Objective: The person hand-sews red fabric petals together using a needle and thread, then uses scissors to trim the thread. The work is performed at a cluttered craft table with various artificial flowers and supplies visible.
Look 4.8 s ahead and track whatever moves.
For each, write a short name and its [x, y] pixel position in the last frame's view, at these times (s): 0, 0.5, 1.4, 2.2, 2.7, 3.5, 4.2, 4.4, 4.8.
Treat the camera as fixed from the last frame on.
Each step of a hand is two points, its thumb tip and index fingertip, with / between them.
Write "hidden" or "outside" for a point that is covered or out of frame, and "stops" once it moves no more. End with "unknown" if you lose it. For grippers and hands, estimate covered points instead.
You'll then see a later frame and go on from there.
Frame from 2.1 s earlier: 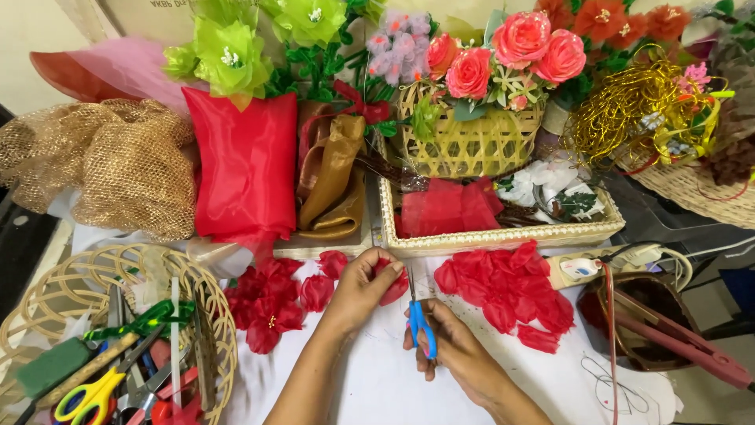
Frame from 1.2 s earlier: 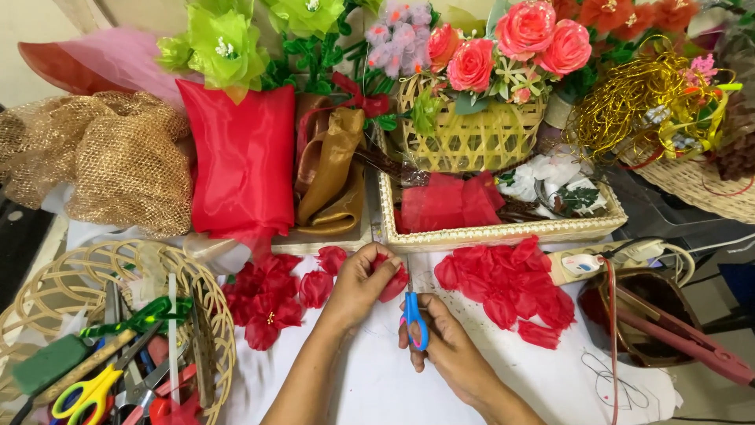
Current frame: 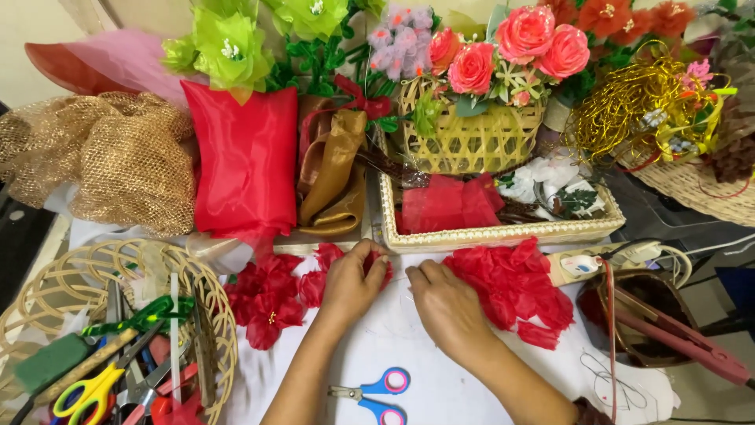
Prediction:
left hand: [382, 260]/[382, 262] [385, 266]/[391, 261] [414, 277]/[416, 274] [406, 275]/[406, 277] [408, 269]/[413, 271] [412, 275]/[408, 276] [400, 263]/[398, 266] [402, 261]/[407, 270] [402, 262]/[409, 268]
right hand: [414, 292]/[413, 271] [423, 281]/[418, 284] [429, 272]/[426, 263] [432, 270]/[429, 258] [431, 268]/[427, 256] [426, 275]/[417, 254] [436, 261]/[430, 263] [434, 262]/[428, 267] [430, 270]/[422, 275]

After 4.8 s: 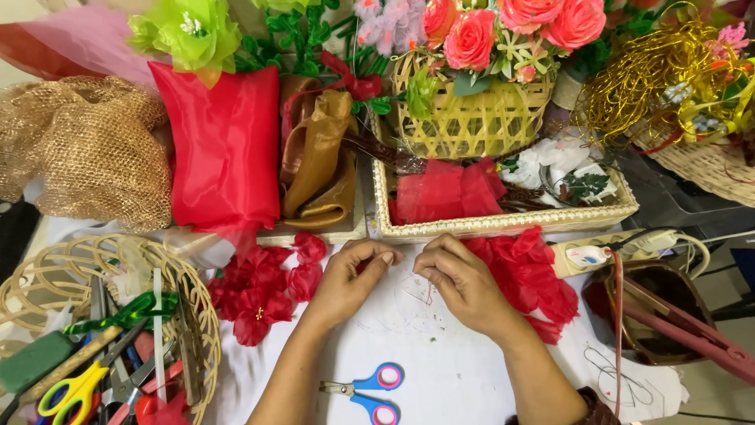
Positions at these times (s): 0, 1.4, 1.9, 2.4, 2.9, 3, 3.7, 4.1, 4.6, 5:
red fabric petal: [361, 268] [372, 267] [388, 277] [388, 276] [384, 273] [383, 271] [383, 276] [380, 273] [374, 268] [379, 273]
needle with red thread: [421, 284] [405, 279] [420, 282] [418, 281] [416, 282] [415, 282] [419, 281] [418, 282] [423, 284] [419, 296]
left hand: [394, 257]/[402, 263] [398, 258]/[402, 256] [413, 270]/[415, 276] [407, 268]/[400, 277] [400, 266]/[394, 273] [400, 264]/[391, 269] [402, 262]/[411, 269] [395, 273]/[401, 269] [384, 267]/[388, 265] [369, 255]/[376, 255]
right hand: [423, 266]/[415, 271] [407, 275]/[404, 274] [425, 259]/[420, 263] [421, 262]/[417, 264] [415, 264]/[414, 267] [417, 264]/[415, 267] [421, 259]/[418, 262] [421, 262]/[416, 264] [428, 256]/[422, 265] [418, 310]/[425, 299]

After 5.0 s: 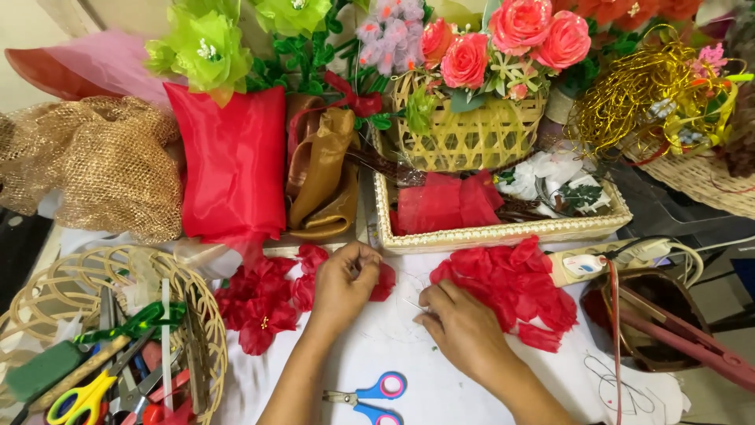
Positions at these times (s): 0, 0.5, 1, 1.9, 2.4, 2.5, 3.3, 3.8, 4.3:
red fabric petal: [381, 282] [378, 282] [382, 281] [375, 279] [375, 279] [375, 279] [387, 265] [408, 263] [405, 270]
needle with red thread: [420, 305] [422, 300] [458, 236] [462, 275] [446, 298] [444, 300] [459, 279] [430, 299] [430, 295]
left hand: [371, 265]/[378, 264] [364, 262]/[372, 261] [380, 272]/[381, 271] [409, 278]/[413, 248] [436, 300]/[431, 306] [435, 304]/[433, 307] [373, 261]/[376, 251] [395, 263]/[391, 263] [400, 273]/[407, 265]
right hand: [419, 319]/[427, 308] [456, 322]/[428, 303] [466, 232]/[467, 228] [471, 253]/[472, 252] [445, 267]/[448, 267] [443, 274]/[445, 274] [470, 259]/[471, 244] [415, 270]/[413, 261] [419, 269]/[416, 259]

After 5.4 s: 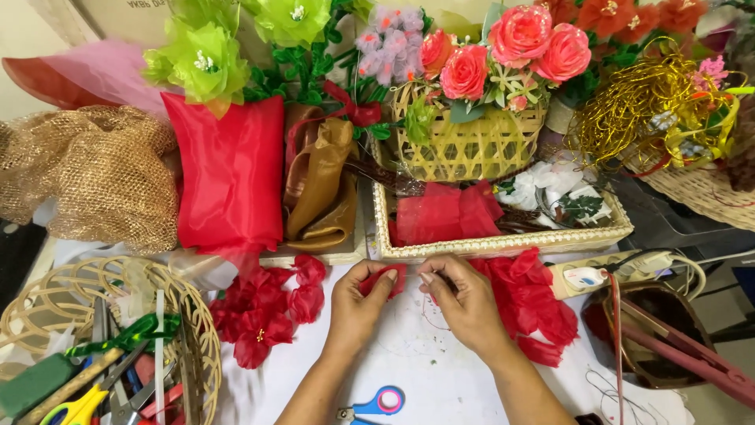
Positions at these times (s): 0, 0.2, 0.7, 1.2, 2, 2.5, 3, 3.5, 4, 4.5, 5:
red fabric petal: [387, 280] [385, 280] [387, 283] [387, 283] [396, 287] stops
right hand: [429, 276]/[422, 273] [426, 279]/[416, 270] [424, 279]/[407, 266] [426, 279]/[407, 269] [421, 281]/[406, 271] [422, 283]/[406, 277] stops

